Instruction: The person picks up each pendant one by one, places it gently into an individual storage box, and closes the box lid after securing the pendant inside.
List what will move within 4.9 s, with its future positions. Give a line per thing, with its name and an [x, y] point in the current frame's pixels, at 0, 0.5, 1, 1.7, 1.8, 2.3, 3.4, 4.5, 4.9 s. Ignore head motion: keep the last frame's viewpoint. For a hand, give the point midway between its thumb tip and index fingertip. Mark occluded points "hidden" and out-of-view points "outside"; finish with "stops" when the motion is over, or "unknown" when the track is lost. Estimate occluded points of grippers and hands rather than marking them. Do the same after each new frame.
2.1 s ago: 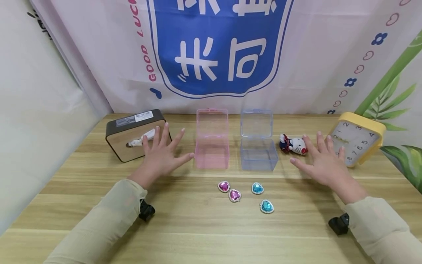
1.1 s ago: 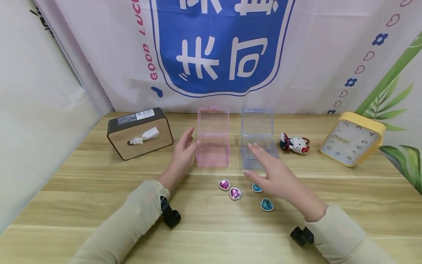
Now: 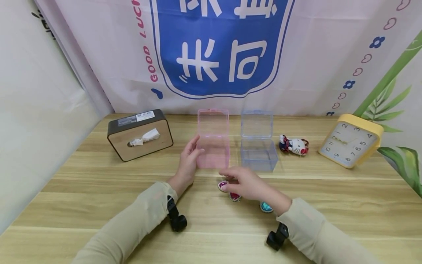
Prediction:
pink teardrop gem pendant: [224, 186] [224, 186] [224, 185] [224, 184] [225, 183] [225, 175] [216, 148] [209, 157] [209, 160]
right hand: [214, 179] [213, 184] [214, 185] [216, 181] [216, 179] [219, 169] [212, 145] [200, 152] [201, 155]

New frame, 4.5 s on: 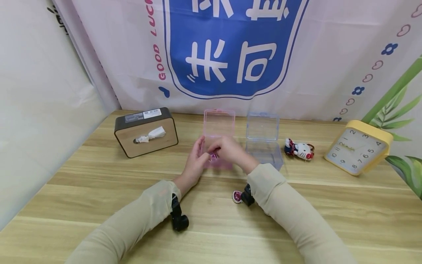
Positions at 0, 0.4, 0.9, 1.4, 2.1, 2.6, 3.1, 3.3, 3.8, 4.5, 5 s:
pink teardrop gem pendant: [237, 197] [237, 197] [237, 197] [237, 197] [237, 197] [237, 197] [237, 196] [237, 196] [238, 195] [234, 181] [230, 162]
right hand: [205, 152] [206, 155] [206, 149] [211, 145] [220, 171] [224, 189] [226, 194] [228, 196] [230, 197] [227, 177] [224, 157]

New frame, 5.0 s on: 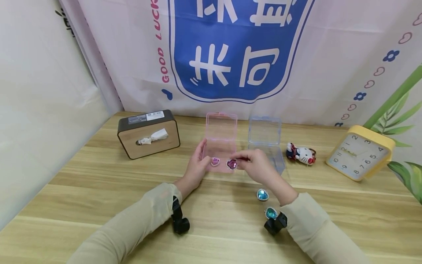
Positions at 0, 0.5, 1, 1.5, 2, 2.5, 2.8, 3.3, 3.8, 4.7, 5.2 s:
pink teardrop gem pendant: [232, 164] [225, 152] [225, 157] [225, 160] [226, 165] stops
left hand: [202, 148] [203, 148] [203, 148] [203, 148] [203, 148] [212, 141] [229, 148] [247, 151] [250, 152] stops
right hand: [227, 160] [221, 149] [219, 152] [218, 154] [221, 151] [237, 154] [247, 163] [254, 179] [254, 189] [255, 192] [259, 189]

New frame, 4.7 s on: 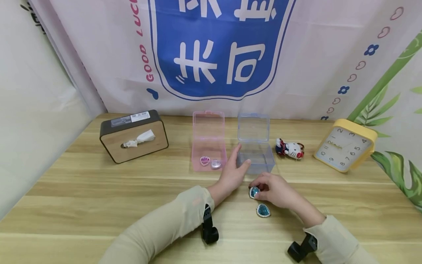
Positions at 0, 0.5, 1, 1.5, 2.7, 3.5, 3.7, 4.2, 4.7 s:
blue teardrop gem pendant: [255, 192] [258, 192] [262, 183] [263, 171] [250, 158] [247, 163] stops
right hand: [246, 190] [250, 187] [254, 176] [258, 165] [244, 153] [245, 152] [249, 152] [253, 164] [252, 186]

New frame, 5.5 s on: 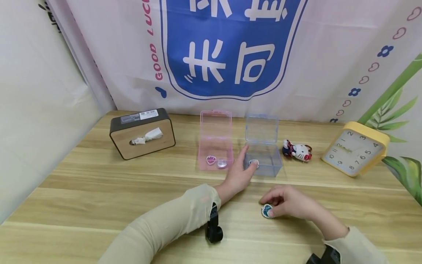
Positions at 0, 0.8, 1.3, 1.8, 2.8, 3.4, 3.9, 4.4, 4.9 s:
blue teardrop gem pendant: [268, 211] [268, 208] [265, 192] [264, 175] [269, 153] [266, 162] [262, 169] stops
right hand: [257, 207] [259, 206] [259, 188] [262, 169] [265, 150] [259, 157] [259, 155] [261, 149] [267, 139]

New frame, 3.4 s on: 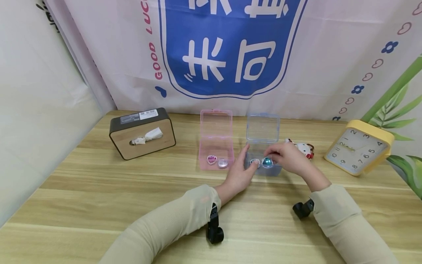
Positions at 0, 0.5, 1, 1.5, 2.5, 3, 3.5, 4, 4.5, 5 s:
right hand: [261, 156] [260, 155] [262, 149] [268, 138] [273, 135] [273, 132] [276, 130] [278, 136] [280, 140] [279, 140]

